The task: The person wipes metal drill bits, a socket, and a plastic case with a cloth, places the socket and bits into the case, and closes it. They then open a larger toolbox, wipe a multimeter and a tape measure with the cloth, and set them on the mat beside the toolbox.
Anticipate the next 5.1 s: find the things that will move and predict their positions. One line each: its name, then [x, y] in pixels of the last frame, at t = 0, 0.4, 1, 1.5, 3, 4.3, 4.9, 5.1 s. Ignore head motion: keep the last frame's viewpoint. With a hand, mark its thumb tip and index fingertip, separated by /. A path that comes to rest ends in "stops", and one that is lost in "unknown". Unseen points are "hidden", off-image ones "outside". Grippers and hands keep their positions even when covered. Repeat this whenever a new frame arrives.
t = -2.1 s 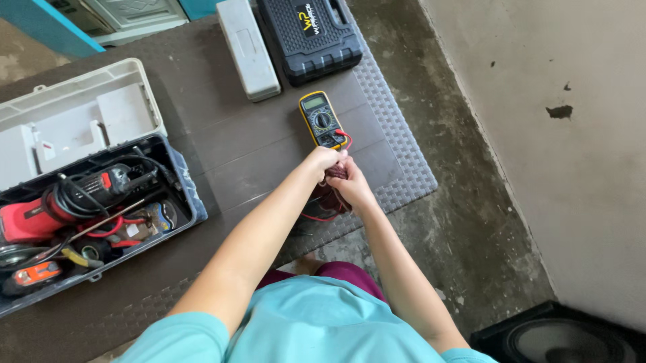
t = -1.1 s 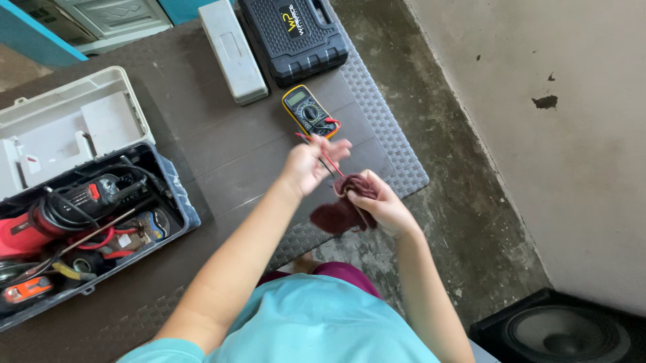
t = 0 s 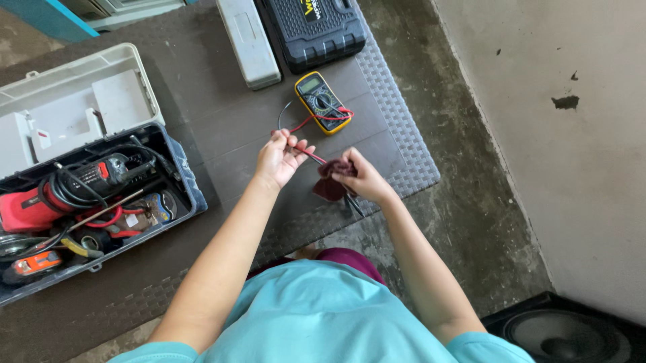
maroon cloth: [333, 178] [342, 179] [362, 159] [394, 171] [203, 190] [150, 224] [173, 216] [162, 216]
yellow multimeter with test leads: [323, 103] [323, 106] [321, 106] [317, 109] [284, 128] stops
orange and grey tape measure: [35, 266] [35, 266] [35, 266] [35, 266] [35, 266] outside outside outside
left hand: [281, 132]/[286, 135] [296, 135]/[292, 139] [335, 170]/[325, 173] [328, 101]/[334, 111] [195, 189]/[199, 181] [36, 269]/[15, 255] outside [56, 236]/[8, 229]
right hand: [333, 174]/[343, 163] [349, 176]/[356, 164] [382, 148]/[390, 144] [403, 161]/[407, 154] [193, 197]/[195, 170] [139, 227]/[138, 202] [160, 212]/[162, 189] [150, 212]/[152, 189]

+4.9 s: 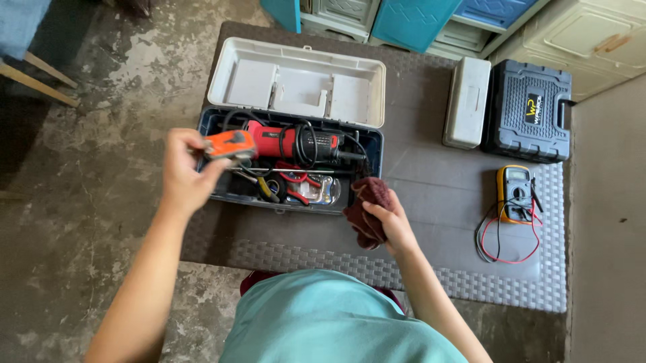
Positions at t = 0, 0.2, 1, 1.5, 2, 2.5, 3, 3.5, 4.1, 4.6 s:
maroon cloth: [368, 211] [361, 205] [438, 203] [445, 210] [449, 215] [445, 207] [419, 212] [436, 204] [450, 203] [436, 200]
orange and grey tape measure: [230, 146] [315, 166] [400, 192] [421, 201] [430, 199] [430, 204] [429, 209] [423, 210] [426, 224] [417, 220]
left hand: [225, 159]/[198, 141] [304, 179]/[287, 156] [366, 164]/[390, 165] [380, 171]/[391, 164] [384, 166]/[392, 156] [378, 170]/[391, 163] [381, 176]/[393, 170] [376, 175]/[390, 171] [370, 177]/[411, 188] [363, 173]/[402, 183]
right hand: [366, 203]/[368, 183] [359, 198]/[363, 179] [450, 198]/[453, 180] [455, 226]/[450, 204] [452, 230]/[447, 209] [457, 233]/[444, 205] [432, 235]/[417, 211] [452, 220]/[441, 201] [461, 225]/[444, 203] [447, 224]/[433, 204]

